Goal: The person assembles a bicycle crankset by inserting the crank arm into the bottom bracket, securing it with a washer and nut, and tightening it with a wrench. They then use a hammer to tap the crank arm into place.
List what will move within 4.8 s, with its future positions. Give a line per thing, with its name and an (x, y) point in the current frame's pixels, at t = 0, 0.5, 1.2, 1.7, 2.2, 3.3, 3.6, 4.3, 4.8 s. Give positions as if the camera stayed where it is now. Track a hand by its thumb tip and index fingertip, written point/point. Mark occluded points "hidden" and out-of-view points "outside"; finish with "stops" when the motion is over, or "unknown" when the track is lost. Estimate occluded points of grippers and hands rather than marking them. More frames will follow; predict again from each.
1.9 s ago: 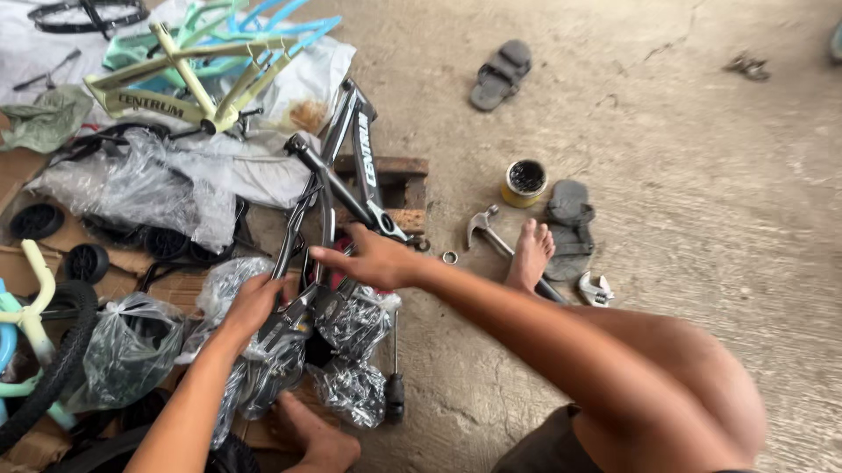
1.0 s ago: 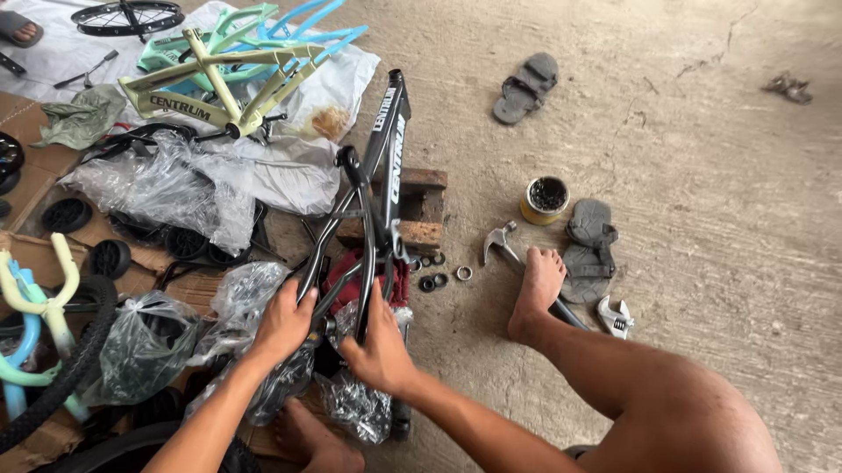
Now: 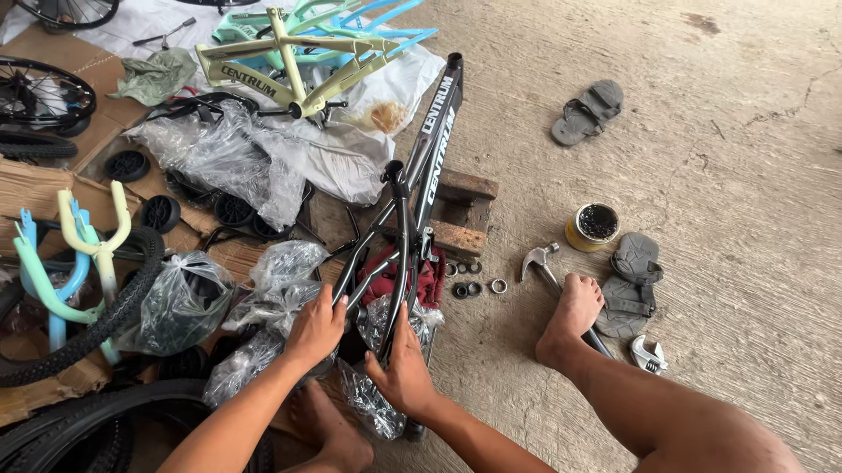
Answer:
black Centrum bicycle frame: (410, 217) (404, 217) (414, 238) (414, 229) (415, 231) (407, 208) stops
left hand: (345, 295)/(333, 298) (345, 308)/(327, 296) (359, 331)/(345, 303) (366, 317)/(352, 294) (373, 307)/(357, 283) (318, 369)/(303, 366) (289, 399)/(272, 392) (219, 455)/(205, 445) (491, 338)/(469, 336)
right hand: (367, 356)/(410, 302) (362, 370)/(406, 311) (366, 397)/(414, 328) (379, 363)/(409, 322) (390, 337)/(418, 311) (466, 435)/(459, 428) (481, 453)/(472, 448) (489, 460)/(478, 454) outside

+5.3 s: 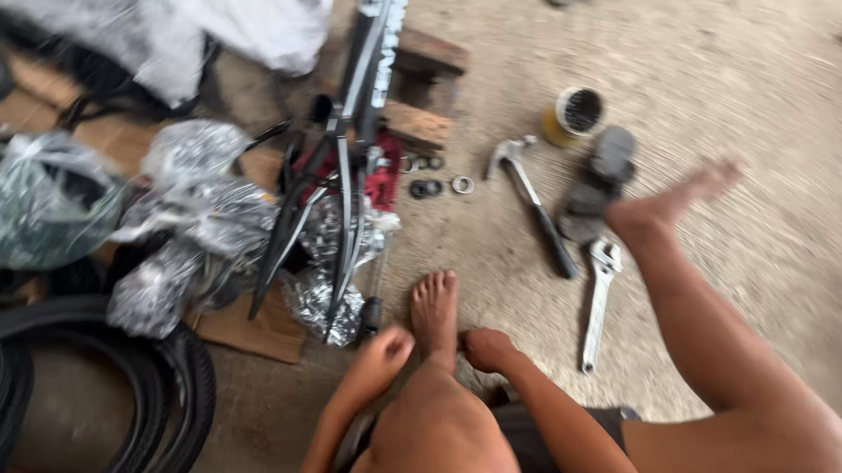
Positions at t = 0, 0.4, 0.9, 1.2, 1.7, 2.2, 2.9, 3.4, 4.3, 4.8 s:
black one-piece crank arm: (282, 121) (282, 121) (283, 117) (210, 118) (137, 221) (586, 217) (581, 283) (609, 302) (549, 291) (539, 296)
knotted clear plastic bag of parts: (210, 217) (210, 217) (210, 217) (210, 217) (210, 217) (210, 217) (213, 186) (137, 173) (161, 179) (130, 184)
left hand: (411, 347)/(409, 347) (206, 220)/(212, 233) (273, 128)/(269, 109) (223, 115)/(208, 109) (79, 192)/(69, 177) (452, 171)/(452, 161) (146, 162)/(148, 160) (67, 196)/(55, 200) (226, 140)/(227, 121) (70, 205)/(28, 187)
right hand: (465, 351)/(464, 348) (466, 324)/(471, 334) (459, 292)/(458, 297) (460, 198)/(466, 185) (415, 235)/(412, 229) (594, 224)/(572, 224) (530, 290)/(522, 292) (716, 158)/(691, 166) (503, 307)/(502, 313) (495, 309)/(493, 311)

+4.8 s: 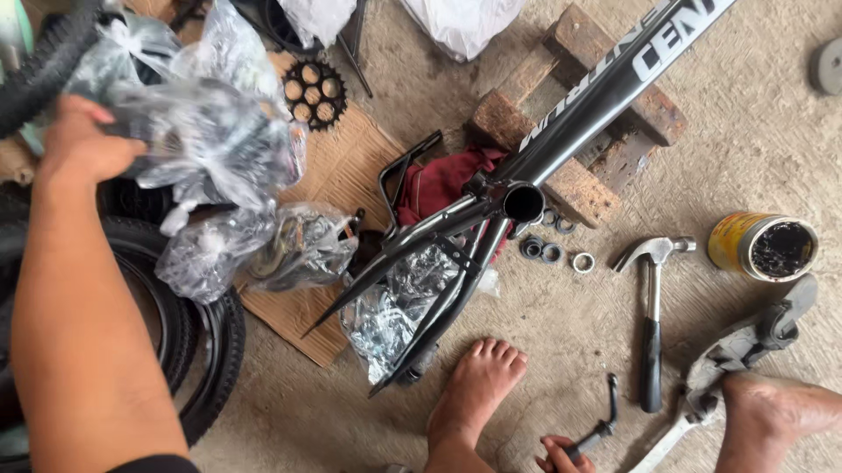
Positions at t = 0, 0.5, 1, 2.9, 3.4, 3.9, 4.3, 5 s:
black one-piece crank arm: (595, 435) (593, 434) (594, 447) outside outside outside outside outside
black toothed chainring: (313, 95) (317, 83) (323, 135) hidden outside outside outside outside
knotted clear plastic bag of parts: (210, 138) (242, 229) stops
left hand: (140, 148)/(100, 113) (360, 128)/(333, 76) (299, 130)/(294, 120) unknown
right hand: (541, 427)/(536, 423) (542, 425)/(541, 427) (810, 386)/(812, 394) outside outside outside outside outside

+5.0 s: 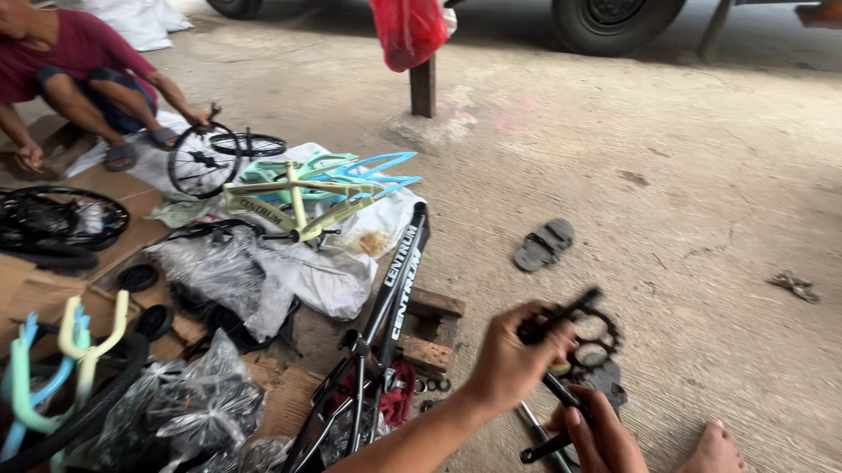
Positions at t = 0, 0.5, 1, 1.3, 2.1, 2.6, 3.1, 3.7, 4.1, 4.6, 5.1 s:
black one-piece crank arm: (558, 385) (593, 400) (565, 406) (581, 399) (611, 376) (588, 346) (602, 369) (597, 388) (585, 400) (582, 402) (600, 377)
black toothed chainring: (579, 342) (579, 401) (541, 421) (526, 337) (547, 338) (544, 342) (572, 345) (610, 400) (601, 411) (608, 419) (622, 404)
left hand: (568, 329)/(570, 335) (579, 415)/(590, 394) (567, 431)/(565, 362) (538, 346)/(540, 329) (541, 336)/(544, 326) (529, 309)/(545, 331) (580, 360)/(590, 309) (604, 419)/(603, 383) (592, 436)/(589, 398) (615, 445)/(593, 389) (621, 427)/(594, 383)
right hand: (569, 409)/(567, 388) (595, 423)/(618, 395) (569, 420)/(593, 412) (666, 413)/(680, 421) (739, 417)/(720, 429) (689, 402)/(670, 399) (658, 394)/(621, 386) (613, 418)/(589, 409) (603, 430)/(599, 458) (611, 438)/(574, 430) (618, 415)/(587, 407)

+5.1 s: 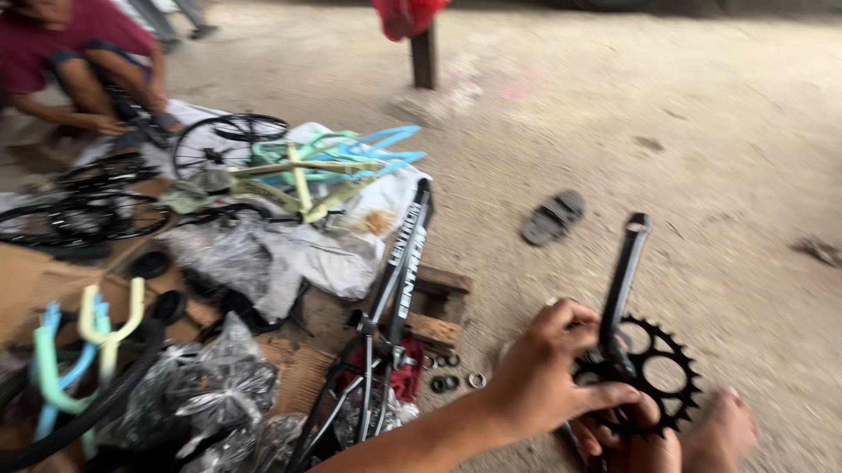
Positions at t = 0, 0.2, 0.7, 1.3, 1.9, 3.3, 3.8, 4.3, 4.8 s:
black one-piece crank arm: (613, 348) (618, 344) (557, 326) (548, 325) (560, 340) (584, 347) (591, 358) (599, 359) (601, 403)
black toothed chainring: (637, 376) (633, 366) (586, 381) (511, 367) (514, 392) (563, 410) (564, 385) (574, 411) (590, 454)
left hand: (635, 399)/(606, 355) (630, 387)/(598, 347) (583, 319)/(581, 343) (561, 312)/(554, 351) (553, 330)/(547, 373) (584, 347)/(583, 377) (610, 357)/(608, 378) (606, 339)/(606, 362) (624, 427)/(561, 405)
right hand: (633, 386)/(599, 379) (642, 385)/(608, 373) (575, 363)/(549, 358) (611, 361)/(593, 342) (553, 399)/(562, 366) (588, 378)/(597, 353) (587, 391)/(600, 369) (593, 387)/(606, 380) (608, 422)/(609, 386)

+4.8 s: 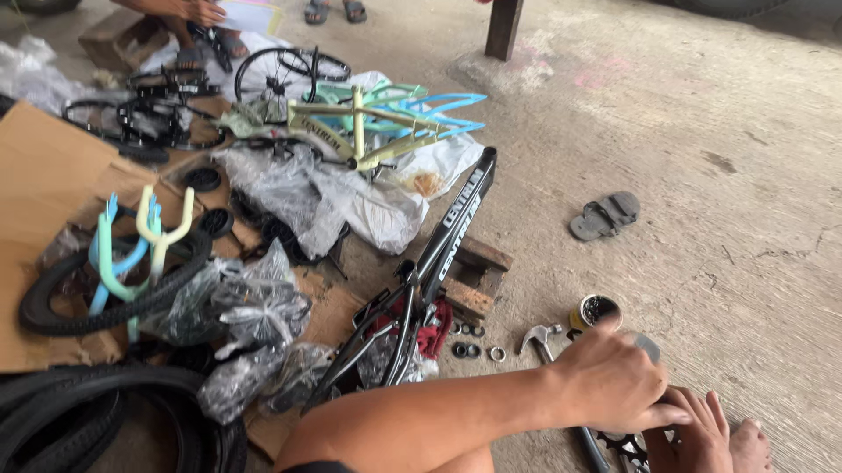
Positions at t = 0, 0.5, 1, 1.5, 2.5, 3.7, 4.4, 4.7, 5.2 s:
black one-piece crank arm: (647, 401) (643, 372) (655, 392) (655, 393) (659, 440) outside outside outside outside
black toothed chainring: (625, 444) (632, 398) (632, 408) (636, 412) (641, 463) (645, 471) (643, 472) (640, 472) outside
small dark metal ring: (459, 349) (459, 349) (459, 349) (459, 349) (459, 349) (473, 370) hidden hidden hidden
left hand: (676, 426)/(611, 392) (669, 383)/(622, 371) (675, 386)/(620, 367) (685, 399)/(630, 381) (467, 379)/(461, 354) (471, 392)/(471, 377) (475, 362)/(476, 346) (485, 354)/(481, 346) (489, 363)/(476, 347)
right hand: (644, 421)/(652, 387) outside/(674, 448) (680, 435)/(711, 416) (696, 425)/(666, 421) outside outside outside outside outside

